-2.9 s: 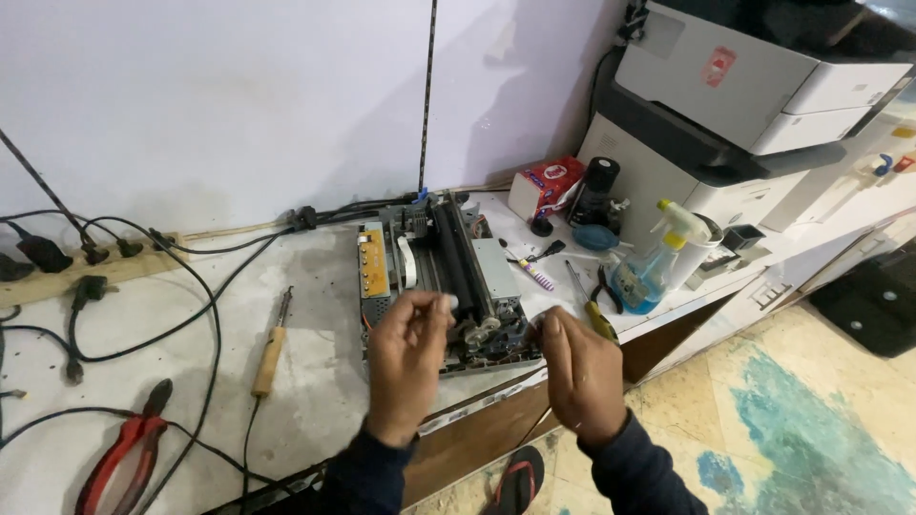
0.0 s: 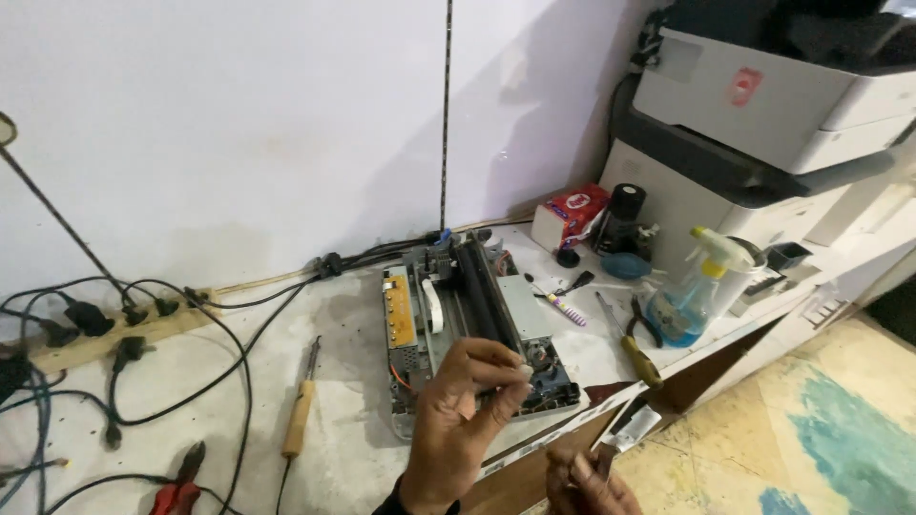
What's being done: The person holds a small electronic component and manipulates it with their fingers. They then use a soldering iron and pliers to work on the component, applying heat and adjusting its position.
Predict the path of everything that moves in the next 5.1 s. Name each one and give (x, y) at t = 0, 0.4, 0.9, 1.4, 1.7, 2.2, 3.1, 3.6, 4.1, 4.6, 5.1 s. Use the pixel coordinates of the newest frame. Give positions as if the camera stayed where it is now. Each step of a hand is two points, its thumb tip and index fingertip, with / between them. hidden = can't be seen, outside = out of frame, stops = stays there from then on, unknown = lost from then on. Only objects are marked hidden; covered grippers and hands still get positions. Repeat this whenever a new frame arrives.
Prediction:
small white round component: (525, 370) (561, 396) (593, 419) (579, 436) (577, 440) (686, 441) (632, 427) (585, 447) (579, 456) stops
red utility knife: (597, 478) (590, 446) (628, 450) (616, 460) (612, 467) (719, 488) (666, 488) (628, 474) (636, 483) stops
left hand: (523, 387)/(523, 385) (560, 413)/(562, 409) (525, 392)/(519, 352) (521, 404)/(520, 377) (523, 392)/(510, 376) (601, 467)/(598, 446) (596, 441)/(596, 451) (588, 449)/(590, 432) (579, 457)/(587, 444) (585, 472)/(592, 442) (578, 460)/(588, 445)
right hand: (578, 457)/(560, 451) (567, 404)/(577, 429) (595, 418)/(600, 436) (578, 434)/(574, 449) (581, 435)/(577, 437) (692, 444)/(685, 449) (642, 429)/(631, 434) (594, 443)/(586, 448) (602, 454)/(583, 454) (596, 450)/(590, 460) (588, 448)/(586, 466)

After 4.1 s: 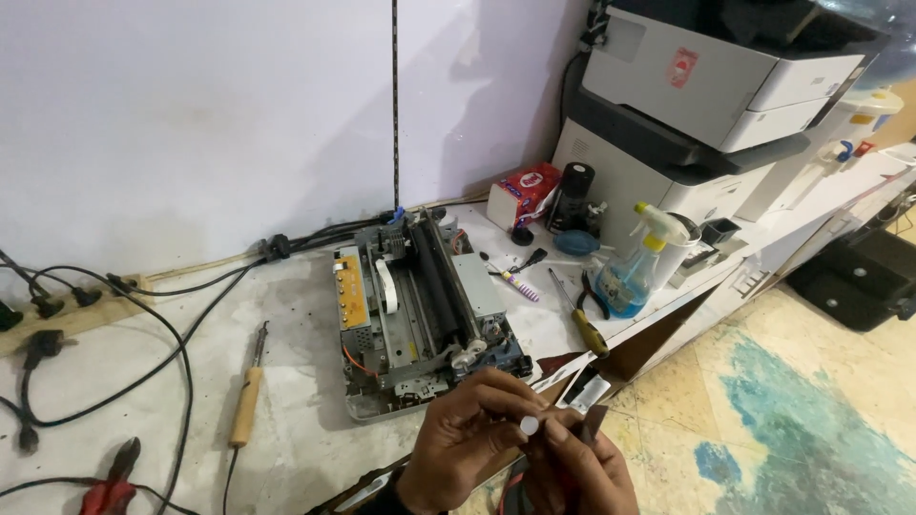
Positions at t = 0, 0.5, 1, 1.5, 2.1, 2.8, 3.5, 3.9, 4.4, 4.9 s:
red utility knife: (581, 446) (581, 447) (575, 446) (577, 440) (573, 440) (544, 430) (542, 427) (539, 431) (542, 437) (543, 428)
left hand: (527, 426)/(534, 413) (531, 439)/(537, 410) (526, 428)/(535, 414) (526, 416)/(535, 413) (521, 409)/(530, 419) (524, 417)/(508, 446) (528, 423)/(533, 441) (527, 423)/(537, 441) (526, 419)/(524, 446) (529, 419)/(532, 440)
right hand: (550, 423)/(533, 424) (545, 419)/(540, 429) (538, 418)/(537, 435) (545, 418)/(536, 421) (531, 415)/(527, 425) (519, 449)/(539, 438) (524, 449)/(544, 440) (515, 456)/(536, 441) (520, 451)/(547, 446) (525, 447)/(551, 438)

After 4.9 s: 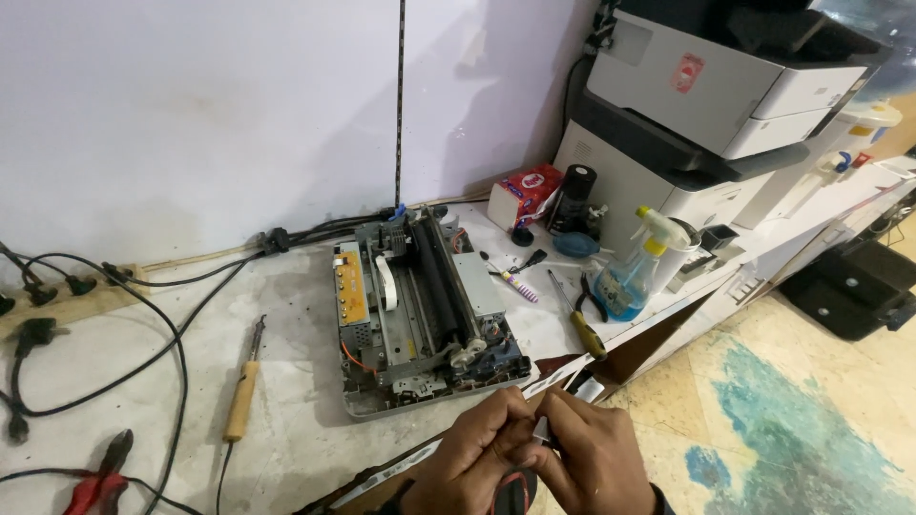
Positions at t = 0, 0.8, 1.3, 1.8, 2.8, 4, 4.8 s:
red utility knife: (542, 431) (548, 430) (545, 436) (546, 439) (588, 422) (583, 436) (539, 428)
left hand: (530, 422)/(532, 443) (529, 416)/(524, 451) (526, 416)/(532, 446) (530, 418)/(529, 449) (534, 428)/(550, 397) (524, 415)/(518, 434) (518, 403)/(514, 437)
right hand: (525, 450)/(550, 441) (524, 450)/(549, 435) (530, 451)/(555, 442) (527, 452)/(556, 443) (548, 419)/(549, 406) (538, 417)/(538, 437) (501, 461)/(535, 438)

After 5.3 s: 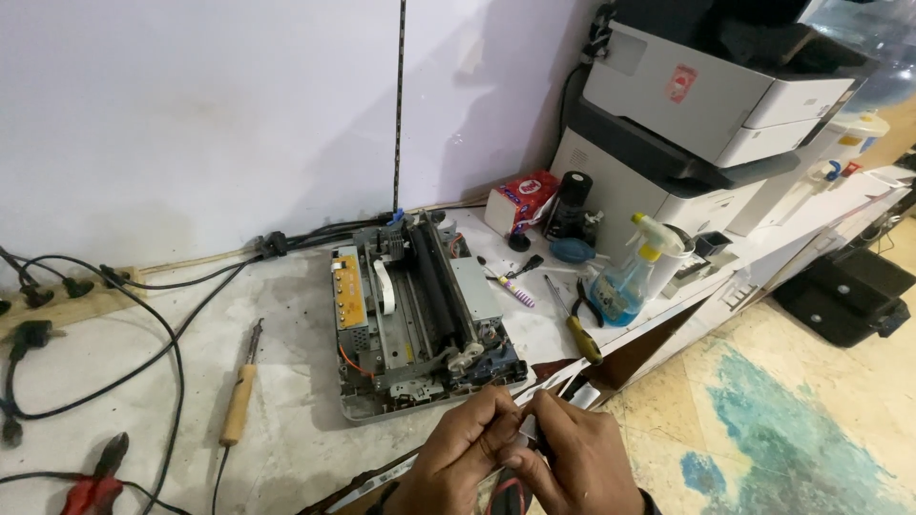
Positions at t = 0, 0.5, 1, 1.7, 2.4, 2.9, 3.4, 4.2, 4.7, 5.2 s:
red utility knife: (530, 429) (533, 439) (541, 425) (542, 434) (582, 439) (536, 425) (534, 434) (582, 443) (537, 434) (534, 436)
left hand: (518, 407)/(509, 444) (522, 411)/(516, 446) (523, 417)/(519, 450) (529, 422)/(527, 455) (508, 410)/(512, 439) (519, 417)/(516, 452) (518, 417)/(527, 444) (517, 420)/(513, 453) (517, 428)/(516, 468) (520, 434)/(517, 466)
right hand: (508, 450)/(537, 443) (517, 449)/(538, 446) (522, 440)/(530, 428) (528, 450)/(541, 445) (538, 424)/(527, 419) (518, 445)/(527, 435) (522, 445)/(530, 437) (530, 428)/(535, 439) (518, 457)/(531, 442) (522, 456)/(530, 444)

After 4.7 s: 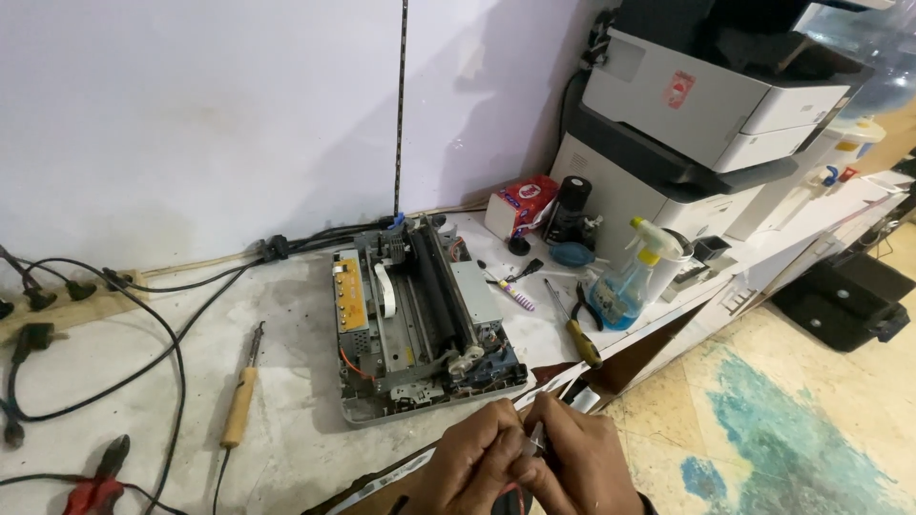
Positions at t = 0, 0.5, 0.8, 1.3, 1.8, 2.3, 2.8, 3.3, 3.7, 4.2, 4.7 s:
small white round component: hidden hidden hidden (520, 424) hidden hidden hidden hidden hidden (486, 394) (370, 374)
red utility knife: (538, 436) (536, 438) (536, 446) (581, 444) (587, 438) (534, 435) (531, 442) (540, 437) (536, 448) (595, 321) hidden
left hand: (519, 430)/(517, 470) (522, 437)/(519, 469) (523, 439)/(525, 463) (512, 416)/(521, 446) (523, 425)/(522, 440) (517, 432)/(528, 448) (519, 436)/(518, 458) (523, 435)/(521, 464) (525, 434)/(515, 466) (481, 396)/(489, 412) (374, 372)/(383, 389)
right hand: (520, 459)/(532, 445) (523, 459)/(531, 447) (523, 459)/(537, 450) (520, 432)/(528, 426) (528, 426)/(529, 438) (513, 463)/(533, 448) (513, 466)/(532, 453) (523, 461)/(535, 441) (525, 461)/(538, 448) (601, 323)/(594, 334) (519, 313)/(526, 307)

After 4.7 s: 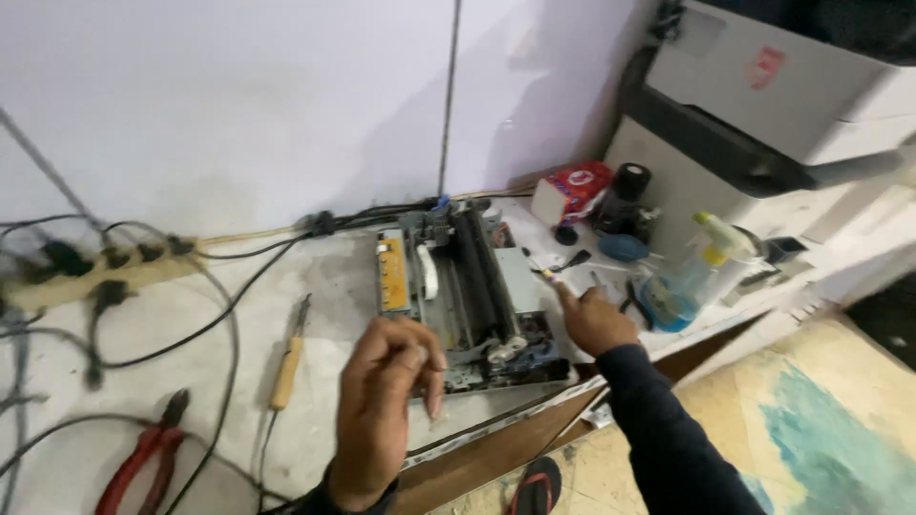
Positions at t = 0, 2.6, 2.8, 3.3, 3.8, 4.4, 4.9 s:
small white round component: (417, 353) hidden hidden (443, 413) (433, 408) (424, 413) (379, 396)
red-handled cutting pliers: (160, 433) (120, 471) (302, 470) (413, 478) (404, 475) (392, 482) (343, 473)
left hand: (421, 352)/(429, 369) outside outside/(325, 471) outside/(425, 481) outside/(413, 482) outside/(414, 492) outside/(316, 490)
right hand: (563, 304)/(571, 298) (507, 507)/outside (495, 448)/(497, 453) (461, 418)/(451, 423) (448, 409)/(442, 418) (439, 411)/(428, 425) (463, 399)/(445, 431)

